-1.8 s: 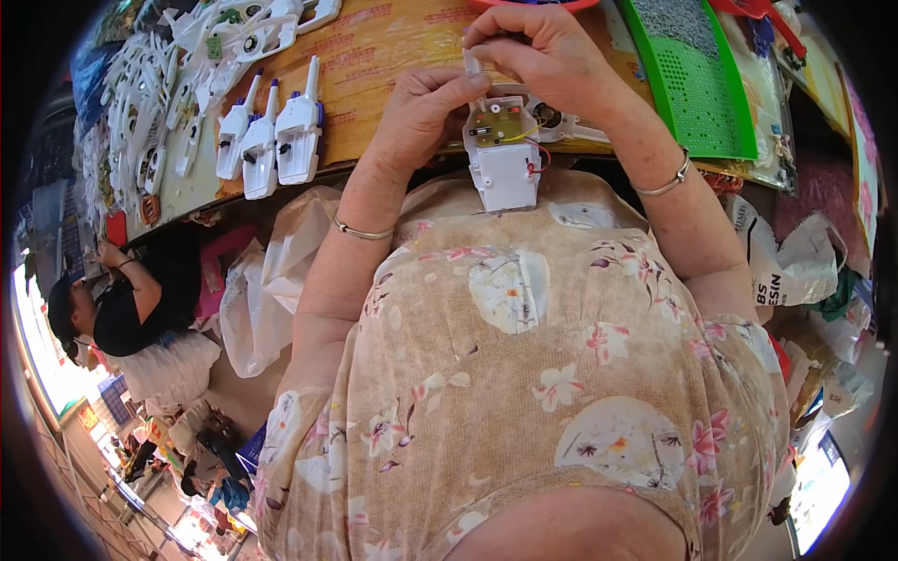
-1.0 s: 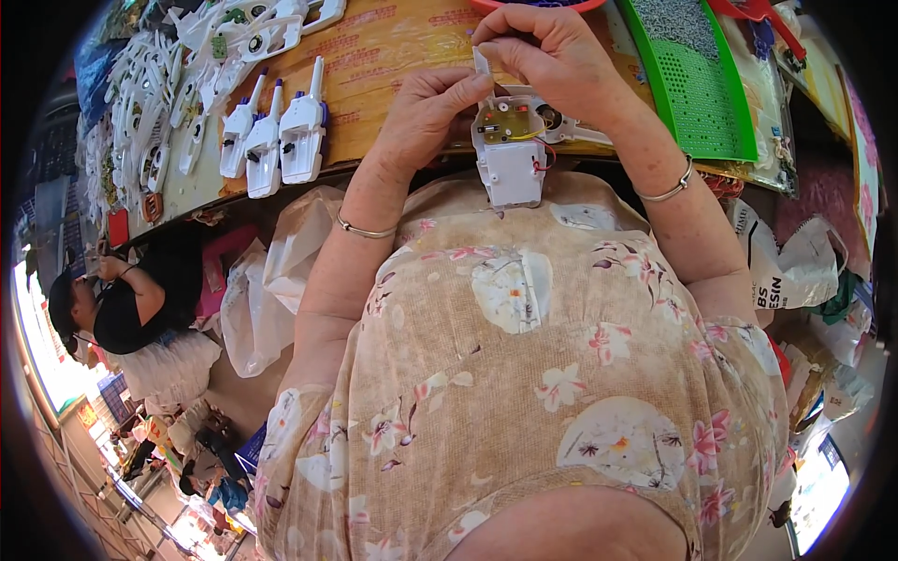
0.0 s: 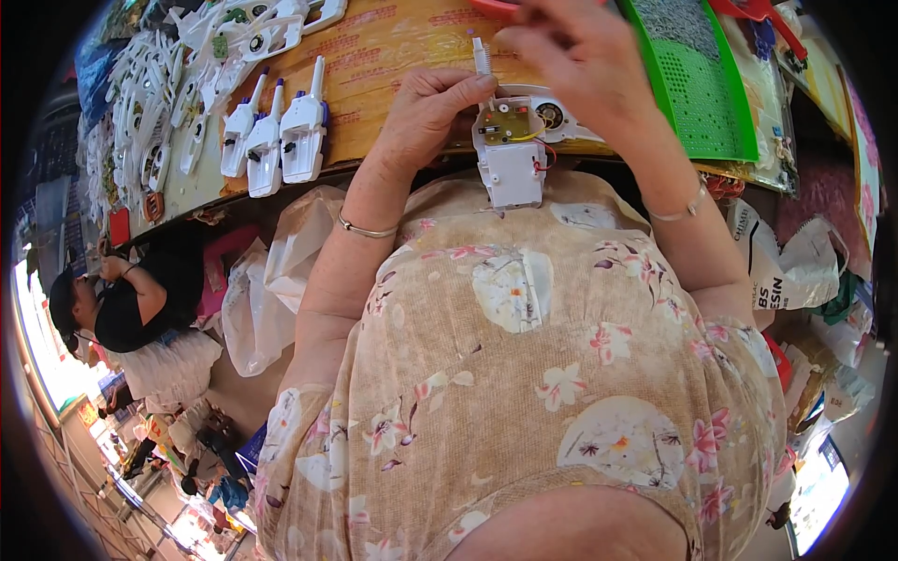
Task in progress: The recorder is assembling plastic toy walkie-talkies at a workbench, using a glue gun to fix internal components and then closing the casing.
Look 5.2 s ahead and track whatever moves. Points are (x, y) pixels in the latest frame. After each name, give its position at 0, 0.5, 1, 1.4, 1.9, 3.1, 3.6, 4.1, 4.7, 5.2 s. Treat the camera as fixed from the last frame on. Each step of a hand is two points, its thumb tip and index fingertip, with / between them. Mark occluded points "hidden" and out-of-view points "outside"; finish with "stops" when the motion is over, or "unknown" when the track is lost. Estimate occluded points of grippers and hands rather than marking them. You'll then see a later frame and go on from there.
white walkie-talkie half with circuit board: (508, 142) (508, 146) (506, 144) (504, 146) (490, 147) (493, 151) (495, 150) (504, 142) (515, 145) (516, 143)
orange electric screwdriver: hidden hidden hidden (683, 6) (755, 50) (752, 47) (746, 40) (756, 46) (609, 14) (600, 3)
left hand: (485, 78)/(501, 86) (487, 85)/(498, 99) (482, 82)/(493, 99) (483, 87)/(494, 103) (465, 92)/(471, 106) (464, 90)/(477, 101) (465, 87)/(478, 99) (481, 86)/(492, 103) (494, 83)/(510, 94) (497, 83)/(514, 93)

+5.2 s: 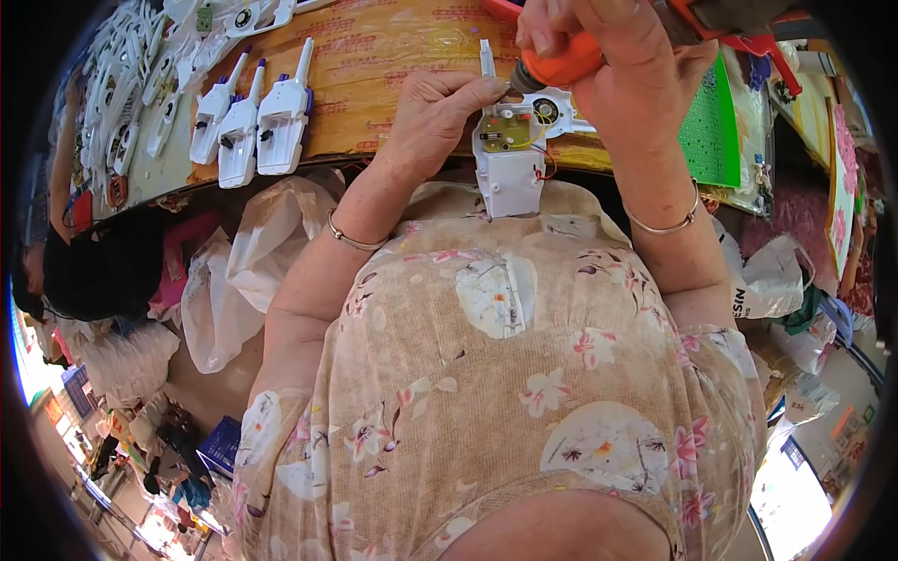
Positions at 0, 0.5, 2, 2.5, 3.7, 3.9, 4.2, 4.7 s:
white walkie-talkie half with circuit board: (508, 150) (510, 149) (433, 110) (431, 103) (445, 90) (450, 93) (458, 98) (476, 107)
white walkie-talkie cover with speaker: (546, 111) (546, 111) (500, 108) (519, 130) (516, 126) (517, 129) (521, 136) (539, 153)
left hand: (497, 87)/(511, 99) (499, 81)/(511, 100) (426, 100)/(436, 67) (434, 97)/(438, 69) (458, 85)/(465, 65) (458, 86)/(468, 69) (466, 89)/(478, 70) (486, 102)/(502, 73)
right hand: outside (568, 24)/outside (530, 128)/(534, 92) (563, 88)/(549, 53) outside outside outside (527, 48)/(516, 49)

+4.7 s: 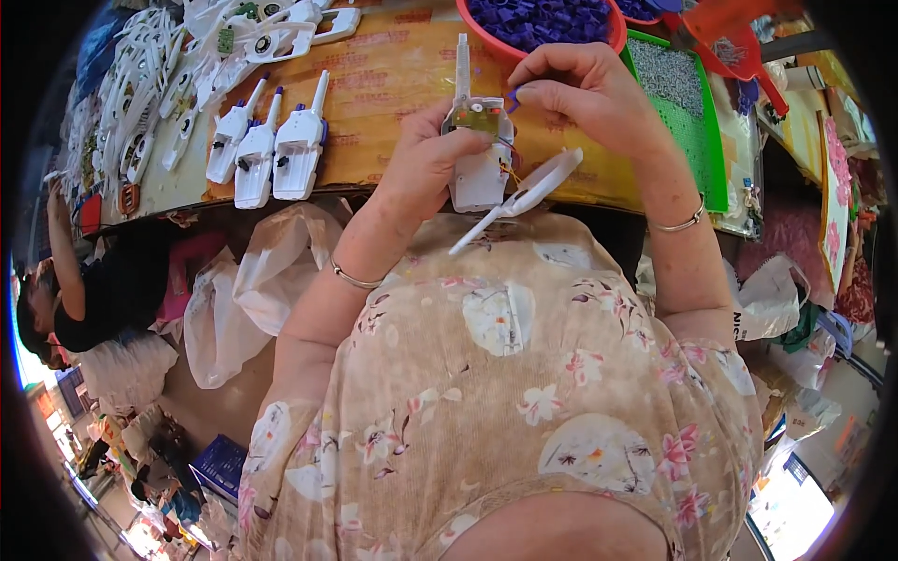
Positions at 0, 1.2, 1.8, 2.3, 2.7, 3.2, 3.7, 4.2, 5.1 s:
white walkie-talkie half with circuit board: (477, 144) (458, 145) (425, 145) (474, 130) (467, 124) (478, 117) (482, 114) (485, 116) (471, 119)
white walkie-talkie cover with speaker: (535, 188) (503, 150) (520, 168) (518, 101) (538, 101) (514, 105) (505, 111) (512, 109) (502, 115)
purple plastic knob: (514, 100) (469, 87) (442, 85) (466, 66) (456, 63) (470, 65) (475, 64) hidden hidden
left hand: (486, 140)/(502, 112) (463, 130)/(478, 105) (423, 125)/(448, 99) (473, 111)/(475, 81) (475, 108)/(471, 77) (484, 107)/(480, 75) (477, 131)/(482, 76) (493, 136)/(492, 83) (481, 124)/(471, 84)
right hand: (524, 89)/(514, 90) (547, 97)/(540, 81) (553, 172)/(529, 149) (513, 117)/(495, 96) (550, 108)/(519, 86) (508, 139)/(511, 85) (482, 158)/(518, 82) (480, 155)/(523, 80) (475, 167)/(509, 89)

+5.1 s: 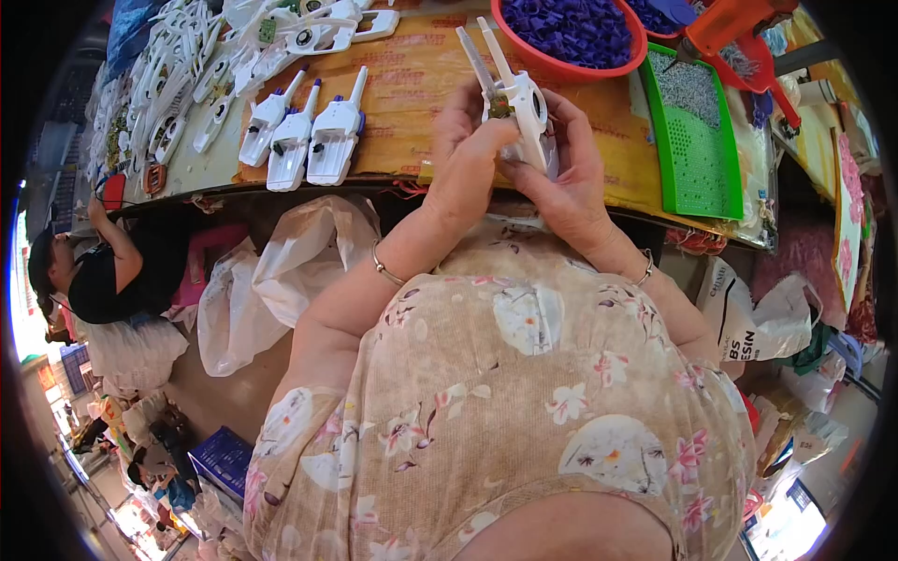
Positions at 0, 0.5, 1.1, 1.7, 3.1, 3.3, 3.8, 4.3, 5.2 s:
white walkie-talkie half with circuit board: (505, 118) (515, 121) (513, 122) (536, 123) (538, 121) (537, 128) stops
white walkie-talkie cover with speaker: (533, 116) (539, 120) (538, 121) (558, 120) (561, 117) (560, 122) (554, 119) (550, 120) (547, 124)
purple plastic knob: hidden (512, 71) (513, 74) hidden hidden (536, 76) (533, 77) (528, 78) (527, 81)
left hand: (514, 123)/(506, 86) (498, 117)/(499, 96) (501, 118)/(501, 104) (387, 10)/(387, 4) (509, 146)/(504, 126) (509, 149)/(505, 131) (509, 136)/(520, 121) (516, 131)/(515, 116) (518, 133)/(501, 113)
right hand: (507, 164)/(541, 93) (520, 160)/(550, 95) (522, 160)/(554, 95) (541, 158)/(568, 97) (542, 156)/(569, 96) (542, 157)/(570, 99) (543, 156)/(568, 99) (532, 160)/(564, 102) (535, 161)/(563, 101)

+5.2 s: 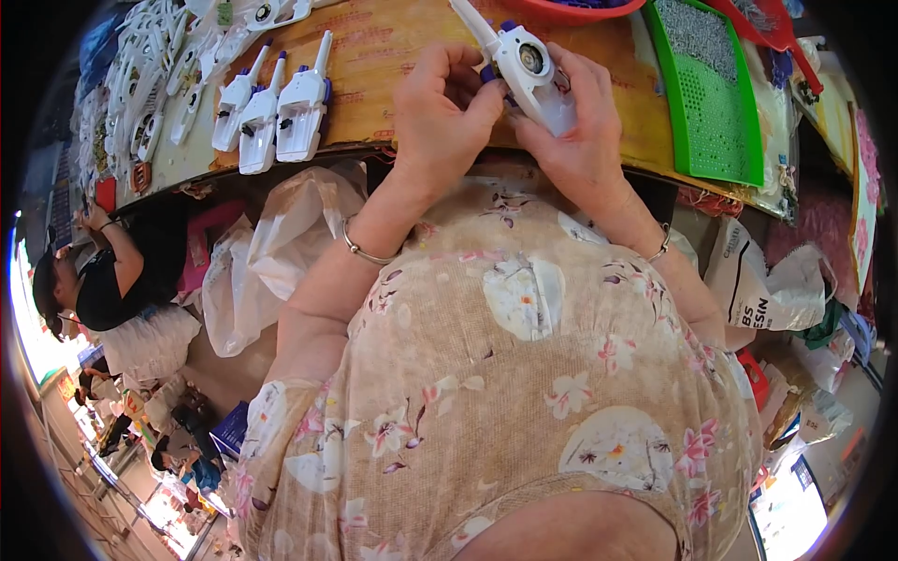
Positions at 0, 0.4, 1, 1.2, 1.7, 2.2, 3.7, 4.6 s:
white walkie-talkie half with circuit board: (519, 81) (524, 79) (534, 82) (537, 81) (522, 86) (523, 93) (523, 100) (514, 99)
white walkie-talkie cover with speaker: (535, 73) (549, 77) (562, 81) (565, 82) (551, 82) (537, 85) (527, 93) (517, 92)
purple plastic knob: (508, 27) (520, 26) (536, 27) (539, 26) (516, 31) (498, 38) (488, 45) (483, 46)
purple plastic side button: (490, 74) (500, 77) (514, 80) (517, 79) (503, 86) (496, 94) (482, 102) hidden
left hand: (501, 85)/(481, 64) (514, 92)/(479, 56) (523, 94)/(492, 41) (525, 94)/(500, 40) (521, 107)/(530, 55) (506, 110)/(510, 51) (498, 121)/(503, 47) (512, 110)/(510, 60)
right hand: (525, 115)/(552, 46) (530, 118)/(561, 50) (540, 123)/(575, 52) (540, 123)/(577, 53) (537, 130)/(559, 53) (531, 128)/(551, 54) (529, 128)/(543, 60) (530, 127)/(537, 63)

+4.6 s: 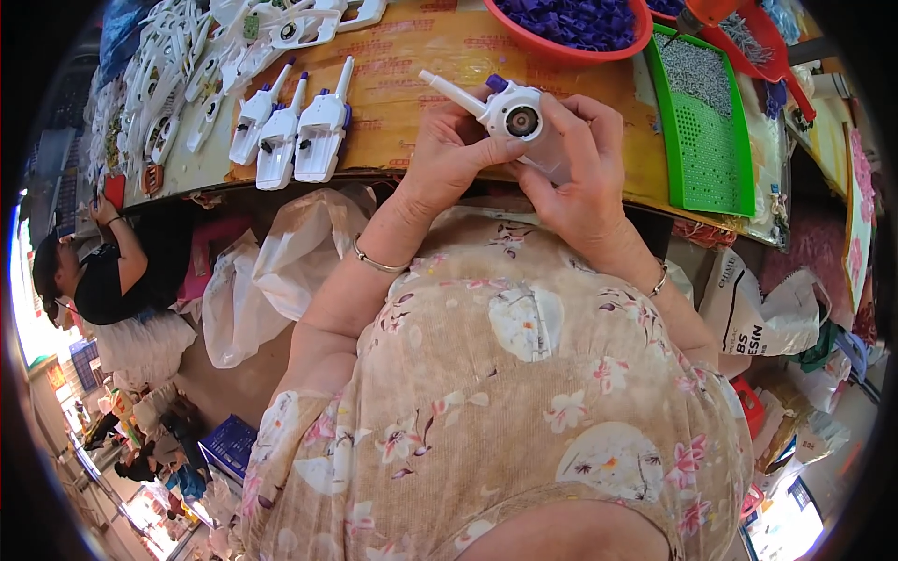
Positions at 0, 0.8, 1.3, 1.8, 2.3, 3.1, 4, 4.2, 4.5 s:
white walkie-talkie cover with speaker: (526, 128) (543, 119) (542, 119) (542, 120) (543, 121) (541, 123) (535, 127) (530, 130) (525, 132)
left hand: (522, 145)/(521, 97) (523, 143)/(521, 92) (501, 125)/(514, 99) (503, 124)/(512, 99) (500, 126)/(512, 101) (510, 154)/(511, 100) (509, 157)/(504, 86) (515, 154)/(507, 94) (521, 146)/(516, 113)

